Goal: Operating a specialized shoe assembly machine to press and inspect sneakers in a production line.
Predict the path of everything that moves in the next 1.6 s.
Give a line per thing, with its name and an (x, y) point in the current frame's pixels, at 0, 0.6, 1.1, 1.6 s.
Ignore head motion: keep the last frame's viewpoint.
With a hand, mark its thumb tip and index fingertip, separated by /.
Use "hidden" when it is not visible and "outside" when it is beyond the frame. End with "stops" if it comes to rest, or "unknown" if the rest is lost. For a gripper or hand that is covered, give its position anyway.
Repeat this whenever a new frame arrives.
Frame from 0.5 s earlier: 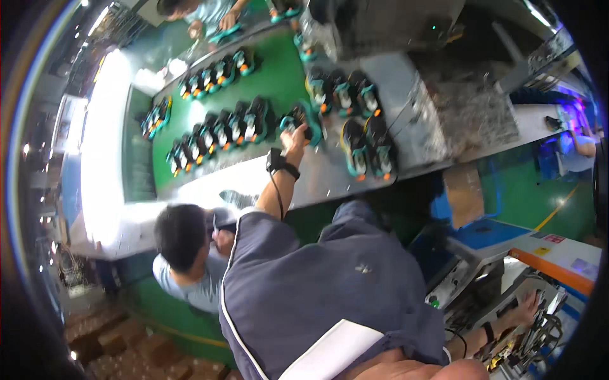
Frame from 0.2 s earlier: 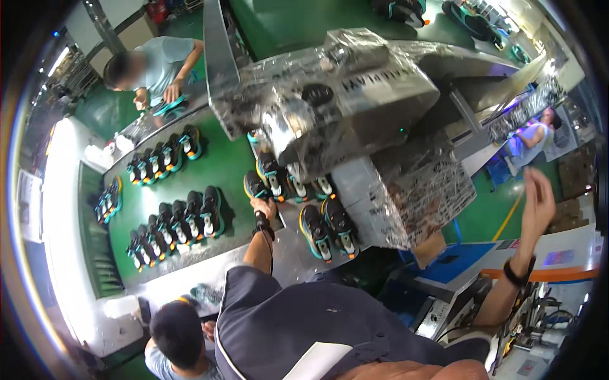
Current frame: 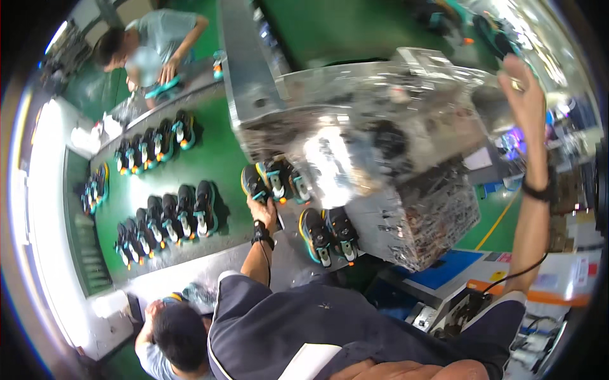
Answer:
black sneaker with teal and yellow sole: (442, 18) (480, 54) (473, 296) (445, 372)
left hand: (269, 199)/(250, 191) (353, 253)/(356, 242) (474, 304)/(477, 300) (453, 379)/(457, 370)
right hand: (504, 73)/(509, 59) (500, 25)/(511, 3) (498, 320)/(504, 300) outside

